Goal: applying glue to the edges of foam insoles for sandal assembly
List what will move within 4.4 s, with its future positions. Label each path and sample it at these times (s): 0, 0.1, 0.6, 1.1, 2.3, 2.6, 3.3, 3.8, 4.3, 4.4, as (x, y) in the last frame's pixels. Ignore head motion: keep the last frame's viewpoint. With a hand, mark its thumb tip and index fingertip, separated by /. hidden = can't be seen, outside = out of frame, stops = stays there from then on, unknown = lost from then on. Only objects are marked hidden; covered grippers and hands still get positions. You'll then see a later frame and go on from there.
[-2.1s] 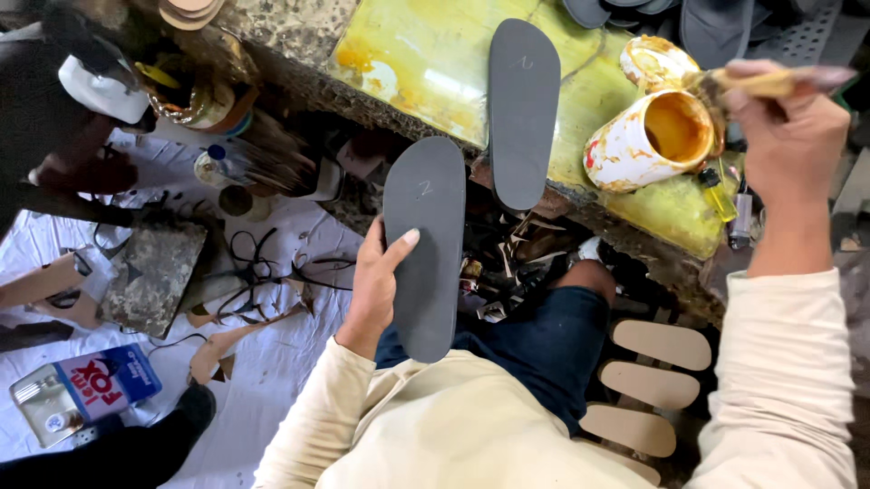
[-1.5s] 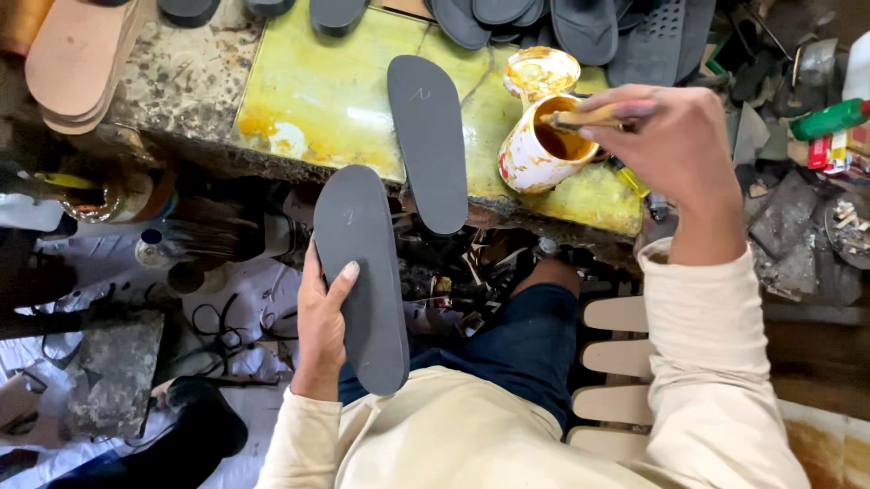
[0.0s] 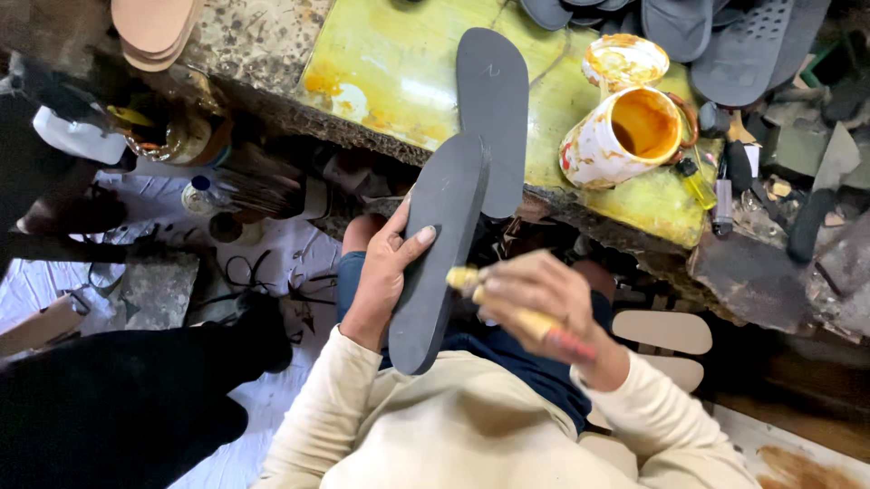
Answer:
dark gray foam insole: (439, 253) (438, 254) (433, 231) (439, 193) (411, 138) (412, 138) (423, 243) (369, 201) (390, 180) (396, 175)
wooden glue brush with red tip: (519, 312) (515, 338) (505, 329) (531, 321) (520, 301) (579, 240) (574, 131) (723, 122) (748, 115) (743, 163)
left hand: (430, 231)/(417, 191) (429, 231)/(417, 190) (427, 213)/(414, 176) (433, 171)/(417, 136) (397, 119)/(374, 102) (396, 116)/(363, 103) (411, 227)/(400, 175) (345, 209)/(344, 187) (371, 203)/(363, 177) (376, 200)/(367, 165)
right hand: (487, 294)/(488, 281) (481, 322)/(481, 304) (475, 321)/(475, 297) (485, 304)/(500, 282) (485, 281)/(491, 264) (528, 240)/(537, 222) (527, 142)/(538, 128) (686, 124)/(716, 103) (710, 111)/(730, 109) (707, 166)/(710, 162)

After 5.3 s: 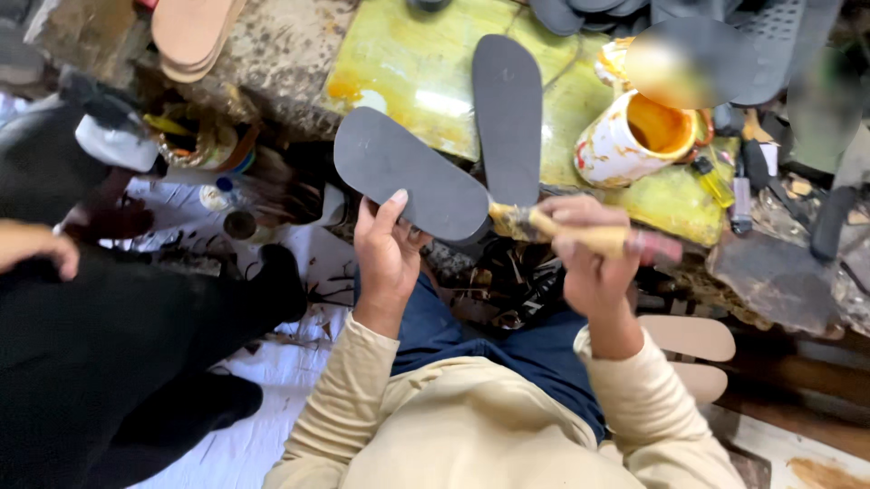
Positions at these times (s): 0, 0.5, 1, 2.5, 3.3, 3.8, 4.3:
dark gray foam insole: (411, 174) (411, 171) (400, 167) (482, 269) (488, 253) (462, 219) (445, 217)
wooden glue brush with red tip: (585, 234) (602, 196) (619, 247) (634, 236) (591, 204) (571, 256) (578, 237)
left hand: (402, 199)/(388, 179) (402, 193)/(381, 175) (394, 192)/(371, 172) (498, 260)/(487, 238) (490, 229)/(478, 207) (460, 200)/(443, 180) (446, 229)/(428, 204)
right hand: (560, 232)/(616, 219) (577, 202)/(589, 201) (626, 268)/(591, 257) (623, 223)/(629, 229) (588, 200)/(580, 194) (543, 280)/(567, 238) (570, 244)/(568, 210)

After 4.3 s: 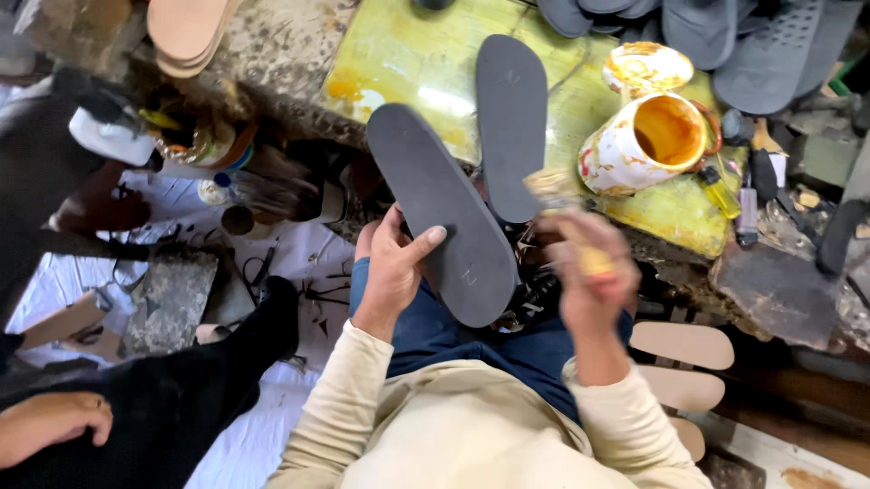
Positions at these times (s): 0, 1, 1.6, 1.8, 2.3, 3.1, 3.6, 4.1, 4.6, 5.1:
dark gray foam insole: (442, 215) (472, 200) (445, 168) (444, 170) (435, 164) (434, 156) (465, 123) (521, 161) (488, 173) (466, 166)
wooden glue brush with red tip: (578, 238) (546, 230) (614, 256) (647, 252) (733, 204) (655, 120) (774, 150) (651, 129) (648, 101) (614, 95)
left hand: (443, 227)/(424, 200) (460, 217)/(450, 193) (454, 203)/(437, 176) (460, 217)/(440, 187) (442, 208)/(433, 187) (443, 200)/(432, 184) (452, 178)/(453, 147) (496, 216)/(502, 185) (458, 227)/(472, 195) (435, 225)/(445, 192)
right hand: (570, 246)/(568, 210) (516, 261)/(550, 209) (601, 250)/(601, 227) (634, 250)/(631, 232) (707, 198)/(719, 183) (650, 120)/(651, 122) (742, 161)/(756, 164) (665, 124)/(637, 130) (642, 108)/(630, 98) (611, 104)/(601, 93)

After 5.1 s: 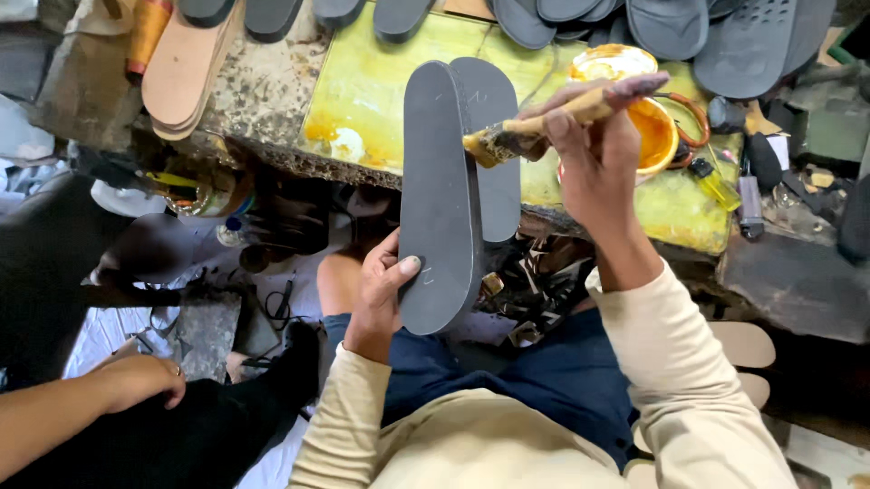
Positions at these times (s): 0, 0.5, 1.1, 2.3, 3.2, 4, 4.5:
dark gray foam insole: (440, 198) (422, 177) (455, 179) (411, 165) (389, 153) (381, 181) (365, 187)
wooden glue brush with red tip: (564, 118) (590, 175) (584, 132) (533, 290) (515, 111) (509, 295) (511, 275)
left hand: (415, 260)/(424, 225) (408, 235)/(413, 206) (431, 238)/(437, 208) (415, 205)/(412, 190) (422, 228)/(400, 210) (404, 203)/(398, 192) (400, 201)/(392, 187)
right hand: (560, 129)/(553, 116) (580, 172)/(568, 165) (586, 131)/(584, 125) (518, 279)/(524, 250) (498, 122)/(501, 123) (497, 293)/(527, 287) (492, 265)/(515, 271)

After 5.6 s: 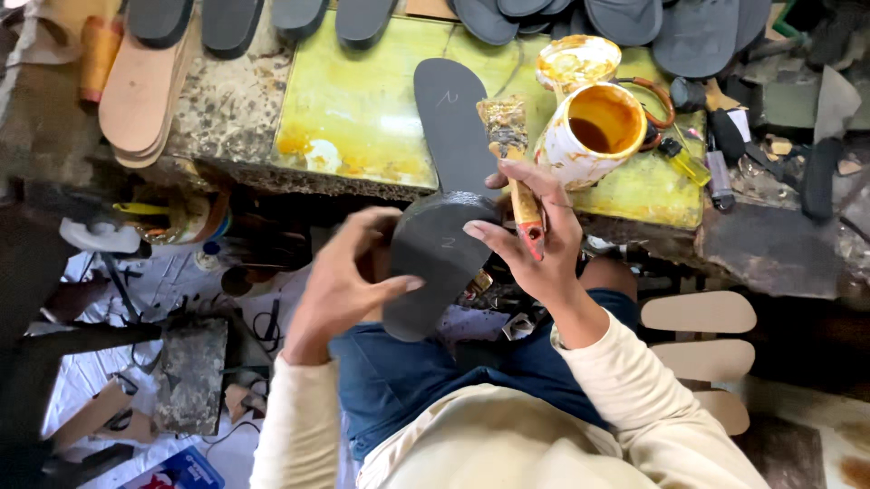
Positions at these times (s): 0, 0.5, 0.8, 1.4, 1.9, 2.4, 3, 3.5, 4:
dark gray foam insole: (438, 261) (436, 266) (421, 275) (411, 241) (413, 228) (404, 222) (394, 237) (204, 146) (207, 138)
wooden glue brush with red tip: (517, 179) (552, 164) (540, 244) (514, 302) (530, 192) (529, 268) (489, 234) (531, 266) (542, 266)
left hand: (423, 285)/(389, 216) (424, 268)/(411, 247) (409, 264)/(398, 249) (395, 227)/(393, 221) (392, 211)/(391, 207) (382, 206)/(379, 205) (392, 255)/(377, 220) (213, 157)/(194, 168) (211, 150)/(206, 155)
right hand: (474, 224)/(513, 170) (557, 145)/(533, 154) (542, 223)/(526, 226) (516, 294)/(499, 287) (529, 171)/(507, 182) (540, 243)/(514, 258) (464, 286)/(483, 230) (518, 291)/(520, 259) (527, 288)/(529, 261)

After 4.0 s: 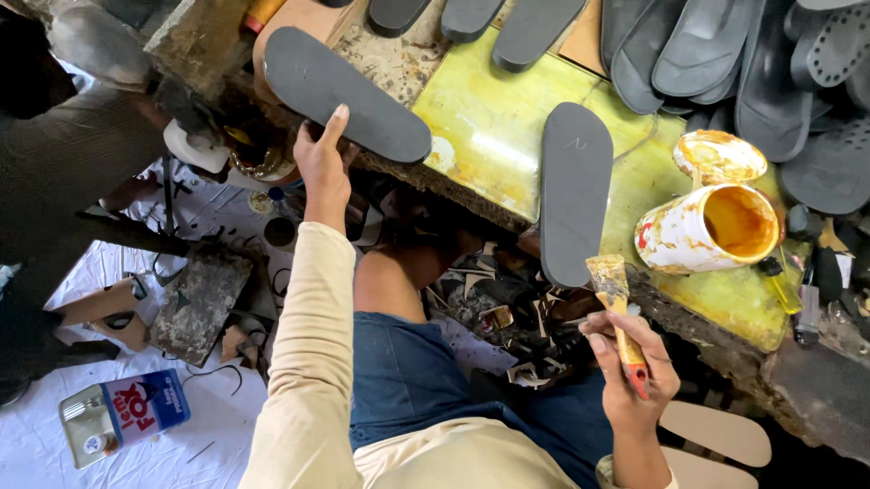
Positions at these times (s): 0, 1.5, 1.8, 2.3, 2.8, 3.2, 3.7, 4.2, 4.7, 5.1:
dark gray foam insole: (347, 95) (335, 80) (330, 83) (327, 77) stops
dark gray foam insole: (575, 193) (575, 193) (575, 193) (556, 234) (585, 263) (536, 270) (535, 274) (536, 271) (531, 268) (529, 259)
wooden glue brush with red tip: (620, 326) (585, 256) (594, 259) (570, 330) (823, 288) (858, 308) (743, 212) (843, 341) (609, 342) (601, 333)
left hand: (341, 107)/(332, 109) (322, 85)/(317, 99) (306, 87)/(309, 100) (518, 269)/(516, 249) (518, 302)/(522, 266) (498, 281)/(499, 257) (515, 276)/(519, 250) (518, 280)/(514, 245) (516, 282)/(511, 244) (516, 269)/(509, 238)
right hand: (597, 341)/(609, 317) (548, 281)/(570, 256) (573, 277)/(577, 259) (537, 348)/(569, 329) (674, 291)/(752, 279) (787, 313)/(802, 272) (727, 214)/(743, 209) (843, 319)/(799, 303) (610, 334)/(605, 319) (573, 333)/(589, 312)

